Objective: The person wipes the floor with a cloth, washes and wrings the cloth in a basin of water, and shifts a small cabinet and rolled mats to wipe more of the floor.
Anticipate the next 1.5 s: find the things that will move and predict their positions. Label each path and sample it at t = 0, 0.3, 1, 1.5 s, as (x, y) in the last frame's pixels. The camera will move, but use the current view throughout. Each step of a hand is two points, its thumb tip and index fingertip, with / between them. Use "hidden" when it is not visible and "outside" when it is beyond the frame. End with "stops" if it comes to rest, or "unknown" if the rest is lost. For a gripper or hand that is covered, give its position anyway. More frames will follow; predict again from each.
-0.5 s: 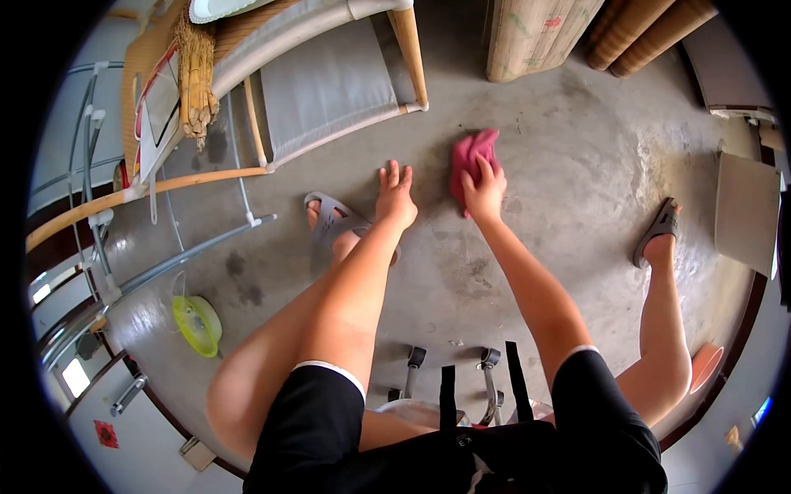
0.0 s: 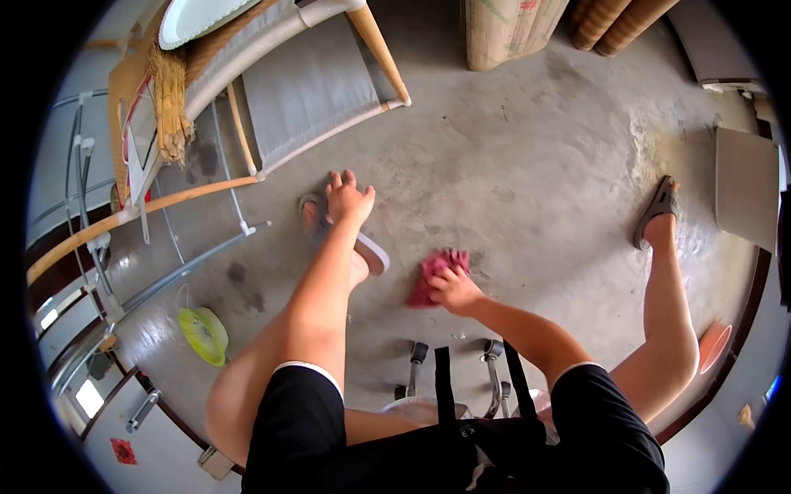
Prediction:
pink cloth: (438, 275) (509, 211) (516, 239) (504, 303)
left hand: (367, 189)/(349, 172) (379, 197)/(361, 176) (446, 270)/(435, 223) unknown
right hand: (441, 301)/(436, 297) (521, 224)/(514, 207) (528, 235)/(525, 213) (483, 323)/(474, 312)

